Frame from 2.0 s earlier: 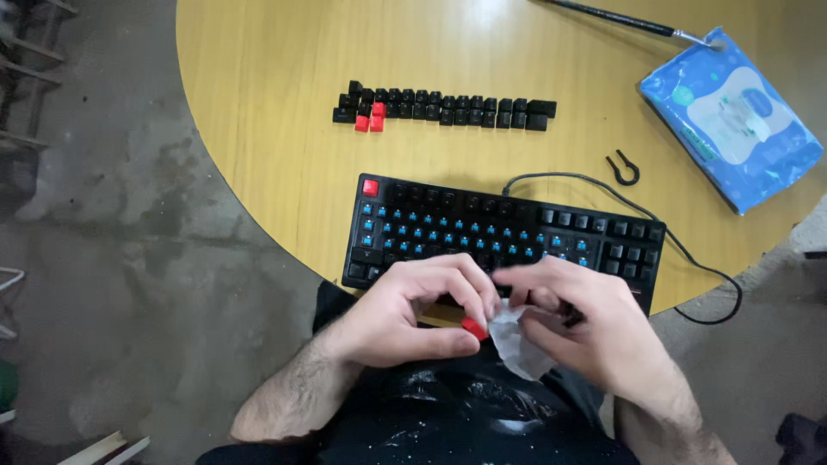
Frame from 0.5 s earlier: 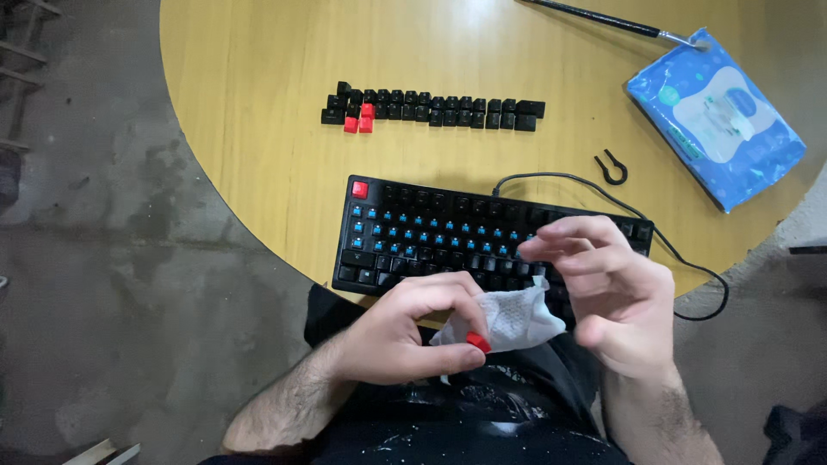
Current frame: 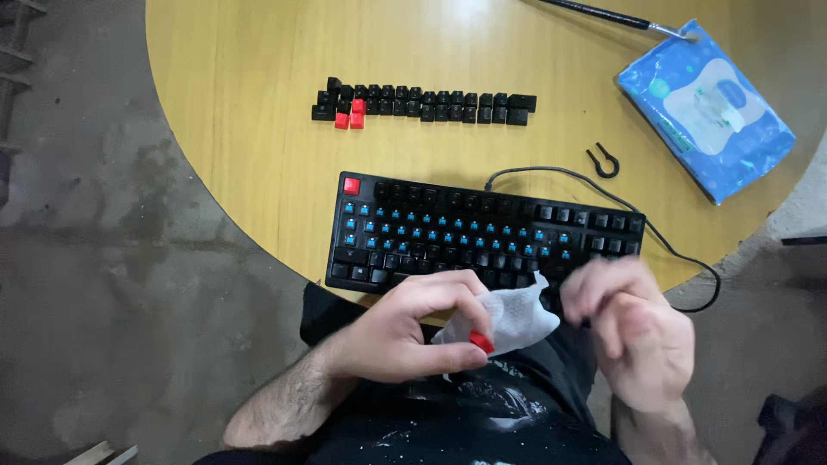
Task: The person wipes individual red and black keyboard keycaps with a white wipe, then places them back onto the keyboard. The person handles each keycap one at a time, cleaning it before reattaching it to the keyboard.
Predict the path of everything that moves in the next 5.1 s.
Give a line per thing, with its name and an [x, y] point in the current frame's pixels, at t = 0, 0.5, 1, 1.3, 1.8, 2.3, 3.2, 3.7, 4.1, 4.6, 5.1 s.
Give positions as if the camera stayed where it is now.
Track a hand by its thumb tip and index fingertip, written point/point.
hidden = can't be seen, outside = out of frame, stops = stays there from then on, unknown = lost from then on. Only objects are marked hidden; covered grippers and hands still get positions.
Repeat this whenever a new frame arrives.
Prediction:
white wipe: [509, 319] [494, 317] [497, 316] [501, 311] [501, 328] [496, 345] [529, 300] [517, 329] [532, 330] [500, 349] [508, 349]
red keycap: [481, 341] [471, 335] [475, 343] [466, 334] [461, 329] [461, 327] [464, 299] [482, 305] [475, 315] [479, 330] [483, 344]
left hand: [487, 358]/[490, 343] [480, 350]/[481, 337] [483, 356]/[481, 341] [472, 348]/[475, 331] [470, 343]/[471, 327] [467, 338]/[470, 327] [471, 310]/[470, 298] [492, 322]/[488, 306] [480, 321]/[484, 315] [495, 354]/[482, 346] [483, 330]/[489, 347]
right hand: [634, 307]/[613, 357] [735, 367]/[643, 337] [564, 286]/[553, 302] [478, 340]/[477, 299] [487, 352]/[490, 312] [517, 310]/[509, 339] [520, 316]/[507, 314] [487, 310]/[504, 311] [487, 336]/[512, 309] [487, 346]/[477, 329] [482, 341]/[494, 333]

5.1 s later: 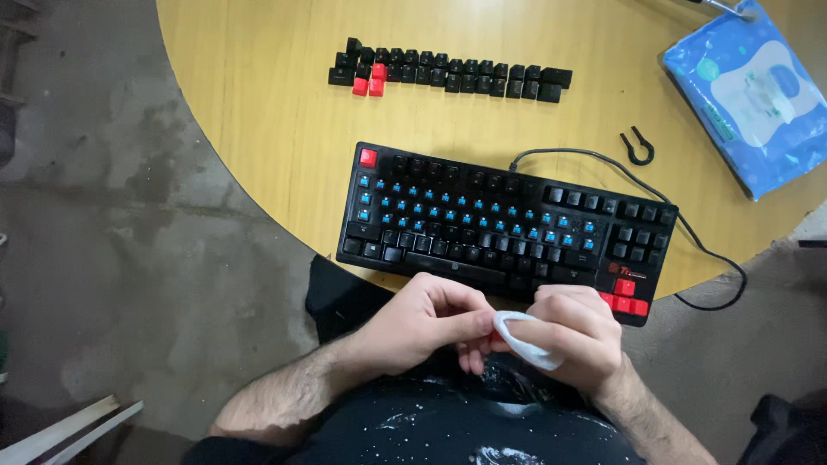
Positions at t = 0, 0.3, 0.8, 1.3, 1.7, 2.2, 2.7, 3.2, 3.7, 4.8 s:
white wipe: [522, 342] [514, 345] [510, 340] [500, 357] [521, 325] [518, 316] [579, 314] [496, 292] [442, 258] [459, 296]
red keycap: [496, 336] hidden hidden hidden [496, 317] [500, 288] [494, 285] [451, 258] [416, 227] [419, 232]
left hand: [498, 322]/[502, 340] [493, 314]/[503, 333] [503, 346]/[491, 340] [482, 365]/[479, 358] [493, 311]/[507, 320] [492, 288]/[494, 302] [487, 283]/[494, 291] [437, 290]/[443, 265] [408, 253]/[402, 248] [371, 177]/[367, 166]
right hand: [495, 333]/[509, 325] [502, 341]/[501, 329] [490, 338]/[488, 322] [484, 354]/[479, 346] [495, 316]/[510, 305] [501, 305]/[506, 303] [535, 285]/[565, 316] [452, 268]/[455, 262] [429, 234]/[432, 235] [433, 284]/[432, 266]

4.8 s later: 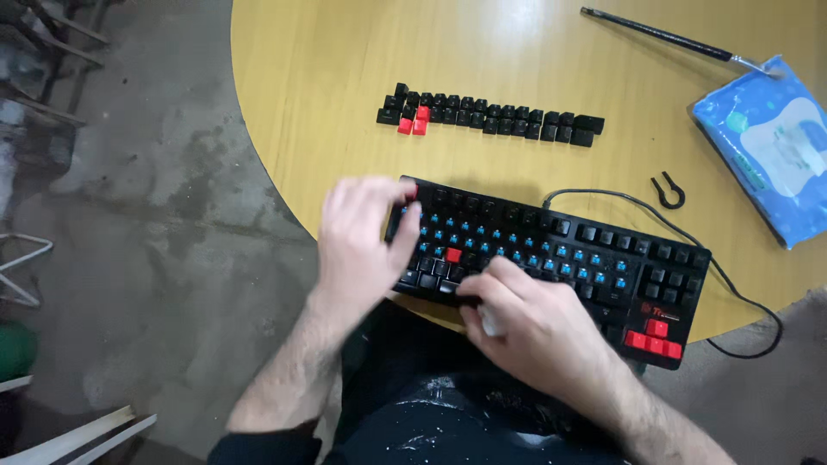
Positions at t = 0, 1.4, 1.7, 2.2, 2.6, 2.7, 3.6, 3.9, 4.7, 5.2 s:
white wipe: [491, 320] [521, 349] [568, 317] [567, 306] [566, 317] [569, 312] [587, 290] [597, 338] [590, 364] [567, 387]
red keycap: [420, 127] [460, 163] [507, 303] [547, 374] [542, 336] [532, 325] [518, 345] [530, 383] [526, 409] [542, 400]
left hand: [416, 204]/[411, 195] [464, 167]/[457, 168] [519, 310]/[518, 301] [551, 382]/[556, 367] [550, 344]/[546, 328] [540, 333]/[537, 321] [527, 355]/[523, 340] [533, 392]/[538, 378] [529, 425]/[538, 407] [545, 403]/[550, 395]
right hand: [466, 307]/[466, 290] [503, 361]/[487, 318] [539, 321]/[582, 312] [574, 290]/[589, 273] [578, 316]/[596, 287] [589, 304]/[606, 280] [685, 279]/[638, 286] [643, 291]/[644, 294] [583, 414]/[554, 290] [547, 420]/[539, 366]

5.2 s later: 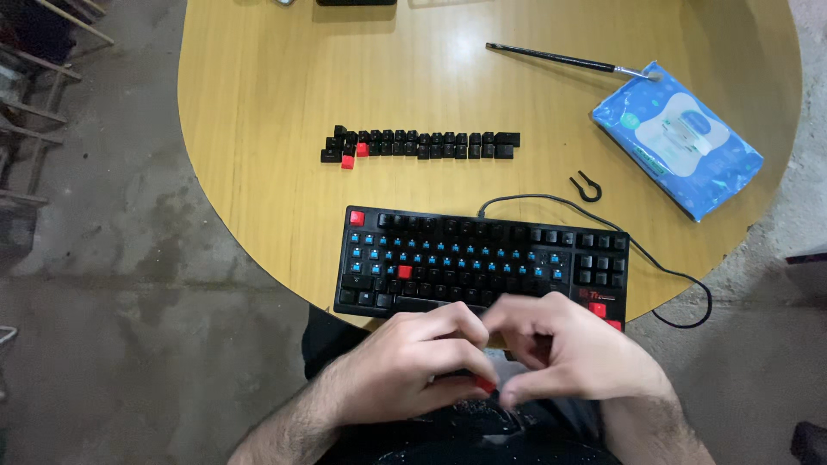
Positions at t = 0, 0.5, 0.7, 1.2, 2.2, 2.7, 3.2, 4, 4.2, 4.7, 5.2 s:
white wipe: [508, 369] [506, 349] [497, 341] [507, 310] [512, 320] [489, 309] [494, 316] [483, 317] [485, 317] [481, 321] [477, 321]
red keycap: [483, 384] [479, 371] [462, 324] [465, 303] [471, 316] [469, 313] [475, 307] hidden hidden hidden hidden
left hand: [488, 387]/[490, 378] [488, 382]/[492, 366] [470, 332]/[466, 325] [476, 312]/[474, 303] [479, 326]/[479, 321] [480, 325]/[477, 318] [478, 315]/[486, 313] [487, 327]/[487, 322] [487, 327]/[490, 322] [477, 329]/[479, 325] [476, 328]/[474, 324]
right hand: [495, 404]/[487, 357] [484, 376]/[482, 360] [518, 331]/[502, 342] [496, 314]/[487, 297] [496, 327]/[504, 308] [497, 318]/[472, 299] [489, 320]/[490, 315] [489, 318]/[478, 319] [488, 320]/[479, 330] [487, 325]/[481, 331] [479, 325]/[473, 327]

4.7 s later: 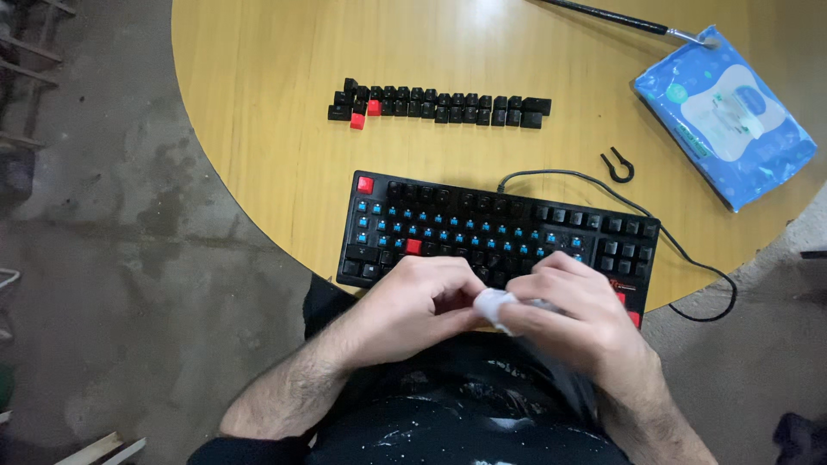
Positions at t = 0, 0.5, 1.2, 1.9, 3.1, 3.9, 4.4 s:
white wipe: [495, 307] [490, 307] [509, 299] [506, 305] [513, 306] hidden hidden
red keycap: hidden hidden [487, 287] [479, 287] [472, 295] [387, 244] [387, 246]
left hand: [488, 314]/[490, 309] [487, 312]/[485, 308] [482, 295]/[487, 272] [484, 299]/[487, 278] [469, 312]/[468, 299] [385, 256]/[382, 248] [385, 257]/[386, 251]
right hand: [501, 312]/[494, 318] [493, 312]/[485, 313] [490, 289]/[499, 279] [500, 297]/[499, 296] [463, 305]/[474, 291] [395, 247]/[395, 250] [388, 264]/[401, 271]

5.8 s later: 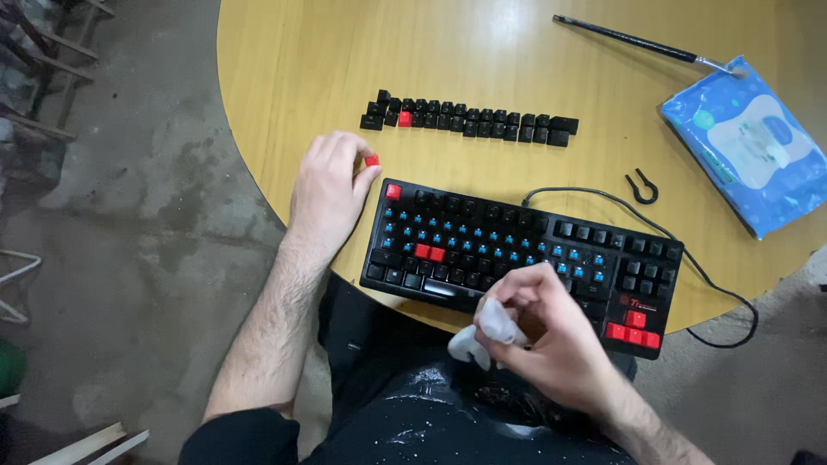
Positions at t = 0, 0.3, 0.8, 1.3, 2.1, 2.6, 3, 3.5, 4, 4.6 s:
white wipe: [488, 333] [502, 333] [523, 304] [515, 308] [550, 317] [520, 307] [544, 306] [512, 305] [542, 303] [530, 312]
red keycap: [372, 160] [367, 190] [493, 321] [478, 306] [487, 302] [496, 302] [488, 291] [486, 292] [485, 294] [501, 295]
left hand: [375, 168]/[366, 161] [364, 191]/[363, 191] [495, 331]/[520, 275] [496, 306]/[496, 289] [496, 313]/[490, 306] [500, 314]/[495, 292] [490, 295]/[497, 289] [500, 313]/[494, 292] [495, 303]/[492, 296] [503, 308]/[485, 284]
right hand: [479, 339]/[496, 300] [505, 315]/[512, 302] [545, 310]/[529, 301] [494, 344]/[520, 307] [551, 303]/[543, 293] [506, 313]/[513, 300] [514, 308]/[537, 295] [498, 314]/[507, 306] [517, 310]/[541, 298] [518, 305]/[523, 304]

